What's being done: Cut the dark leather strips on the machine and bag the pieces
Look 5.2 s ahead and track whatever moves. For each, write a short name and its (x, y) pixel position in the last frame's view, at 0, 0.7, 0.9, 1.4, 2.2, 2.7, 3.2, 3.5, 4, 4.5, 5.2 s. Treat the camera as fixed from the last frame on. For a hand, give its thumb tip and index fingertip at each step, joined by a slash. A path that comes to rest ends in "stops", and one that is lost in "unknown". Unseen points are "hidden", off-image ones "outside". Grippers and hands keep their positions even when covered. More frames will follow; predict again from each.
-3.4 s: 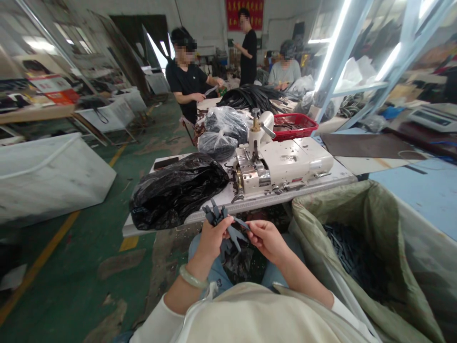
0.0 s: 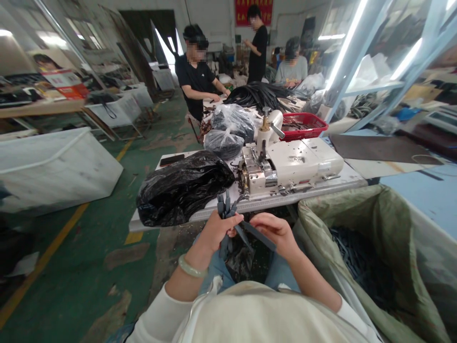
bunch of dark leather strips: (226, 219) (224, 216) (223, 213) (207, 221) (224, 210) (211, 218) (215, 218) (215, 217) (220, 226) (218, 222) (231, 220)
dark leather strip: (258, 234) (248, 231) (244, 215) (262, 172) hidden hidden hidden hidden hidden hidden hidden
dark leather strip: hidden hidden hidden hidden hidden (238, 216) (242, 219) (250, 217) (261, 176) (282, 171) hidden
left hand: (245, 217)/(238, 221) (242, 212)/(234, 219) (239, 208)/(231, 215) (224, 216)/(217, 223) (236, 201)/(233, 209) (228, 211)/(224, 215) (232, 214)/(229, 216) (233, 212)/(229, 215) (227, 211)/(231, 220) (230, 215)/(231, 220) (244, 212)/(242, 223)
right hand: (259, 230)/(253, 222) (250, 226)/(241, 229) (246, 215)/(249, 221) (261, 170)/(264, 176) (315, 213)/(307, 214) (250, 216)/(250, 225) (257, 223)/(252, 214) (248, 221)/(248, 215) (260, 174)/(260, 178) (281, 167)/(280, 175) (236, 219)/(241, 222)

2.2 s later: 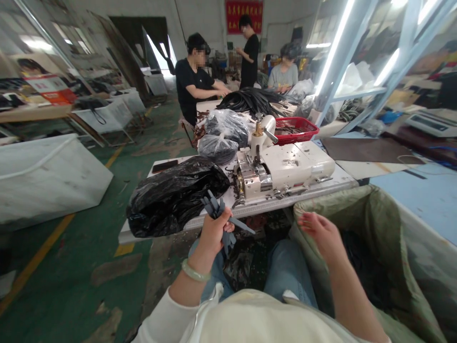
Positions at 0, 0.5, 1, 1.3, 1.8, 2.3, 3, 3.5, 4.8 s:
bunch of dark leather strips: (219, 218) (206, 228) (210, 227) (211, 226) (216, 235) (214, 231) (226, 228) (208, 237) (216, 218)
dark leather strip: hidden (234, 223) (238, 227) (246, 224) (256, 181) (277, 175) hidden hidden hidden
dark leather strip: hidden hidden hidden hidden hidden hidden hidden (241, 222) (250, 200)
left hand: (232, 209)/(229, 217) (223, 219)/(220, 224) (227, 222)/(225, 224) (228, 220)/(225, 223) (222, 219)/(227, 227) (226, 223)/(227, 228) (240, 219)/(238, 231) (222, 227)/(222, 233) (229, 209)/(229, 216)
right hand: (311, 217)/(303, 217) (246, 223)/(247, 232) (253, 230)/(248, 221) (245, 229)/(244, 223) (255, 178)/(256, 183) (275, 171)/(275, 179) (232, 227)/(237, 229) (258, 212)/(260, 216) (250, 202)/(252, 213)

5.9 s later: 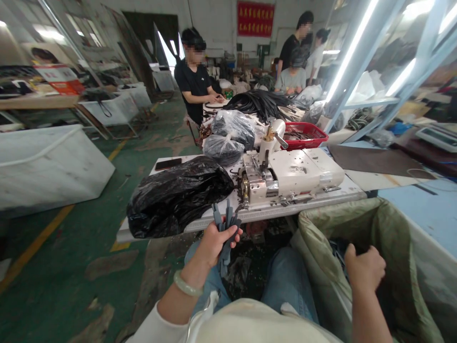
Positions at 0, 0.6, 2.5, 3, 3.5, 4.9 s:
bunch of dark leather strips: (224, 232) (218, 240) (210, 237) (235, 243) (218, 247) (212, 238)
dark leather strip: hidden hidden hidden (242, 227) (247, 231) (312, 188)
left hand: (241, 226)/(235, 223) (235, 233)/(229, 238) (226, 231)/(225, 232) (253, 235)/(249, 237) (238, 245)/(234, 240) (228, 232)/(225, 239)
right hand: (347, 242)/(362, 246) (270, 215)/(270, 224) unknown

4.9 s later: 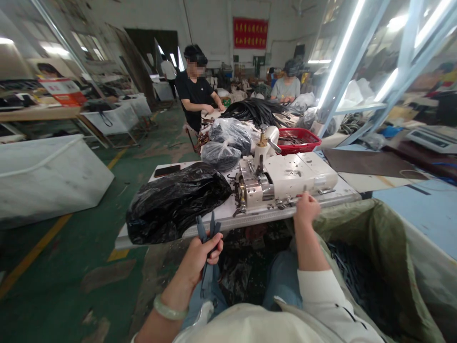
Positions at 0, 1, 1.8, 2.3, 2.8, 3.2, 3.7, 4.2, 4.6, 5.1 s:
bunch of dark leather strips: (208, 242) (211, 240) (222, 234) (209, 237) (206, 238) (225, 239) (215, 247) (212, 236) (216, 233) (209, 235)
dark leather strip: hidden (238, 252) (237, 238) (261, 190) (282, 186) hidden hidden hidden hidden hidden
dark leather strip: hidden hidden hidden hidden hidden hidden (241, 228) (243, 238) (237, 236) (257, 198)
left hand: (224, 236)/(221, 243) (225, 232)/(221, 228) (238, 230)/(233, 229) (218, 223)/(220, 225) (220, 225)/(219, 229) (239, 226)/(238, 230) (229, 232)/(233, 239) (229, 226)/(228, 229) (232, 223)/(232, 227) (219, 220)/(221, 220)
right hand: (304, 190)/(294, 196) (238, 251)/(231, 261) (242, 245)/(238, 245) (260, 191)/(260, 194) (283, 187)/(280, 191) (328, 223)/(331, 223) (260, 221)/(255, 221) (259, 255)/(250, 227) (241, 232)/(234, 241) (256, 196)/(258, 204)

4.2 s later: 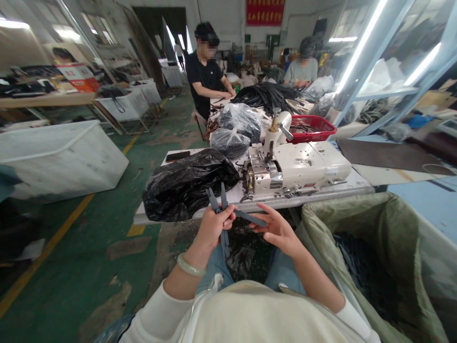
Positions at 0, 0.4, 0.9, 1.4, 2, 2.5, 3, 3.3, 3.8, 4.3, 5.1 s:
bunch of dark leather strips: (221, 214) (224, 212) (217, 214) (210, 217) (238, 219) (230, 229) (232, 225) (234, 225) (223, 226) (224, 225) (230, 231)
dark leather strip: (250, 218) (244, 217) (265, 184) (273, 174) hidden hidden hidden hidden hidden hidden hidden
dark leather strip: hidden hidden hidden hidden (250, 204) (258, 213) (256, 209) (259, 207) (268, 172) hidden hidden
left hand: (237, 206)/(236, 210) (240, 204)/(239, 208) (227, 200)/(228, 202) (223, 208)/(221, 205) (254, 216)/(255, 213) (245, 220)/(250, 228) (254, 223)/(245, 232) (255, 222)/(251, 228) (238, 216)/(234, 217) (239, 215)/(237, 219) (248, 219)/(250, 226)
right hand: (265, 233)/(257, 209) (248, 213)/(241, 221) (264, 182)/(265, 190) (273, 167)/(274, 174) (311, 204)/(305, 205) (262, 203)/(263, 205) (264, 206)/(253, 203) (262, 204)/(258, 206) (267, 169)/(270, 177) (329, 194)/(323, 197) (262, 205)/(259, 207)

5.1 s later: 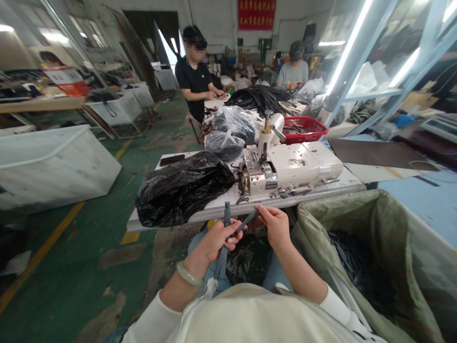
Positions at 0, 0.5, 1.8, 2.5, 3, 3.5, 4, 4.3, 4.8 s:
bunch of dark leather strips: (226, 234) (231, 232) (238, 229) (227, 236) (232, 233) (224, 232) (223, 227) (235, 226) (224, 238)
dark leather strip: (247, 220) (251, 210) hidden hidden hidden hidden hidden hidden hidden
dark leather strip: hidden hidden hidden (251, 217) (254, 212) (263, 175) hidden hidden hidden
left hand: (243, 221)/(246, 228) (249, 223)/(249, 228) (250, 215)/(257, 226) (241, 221)/(247, 232) (251, 225)/(251, 232) (234, 216)/(240, 229) (222, 204)/(239, 222) (235, 204)/(251, 226) (238, 217)/(245, 234)

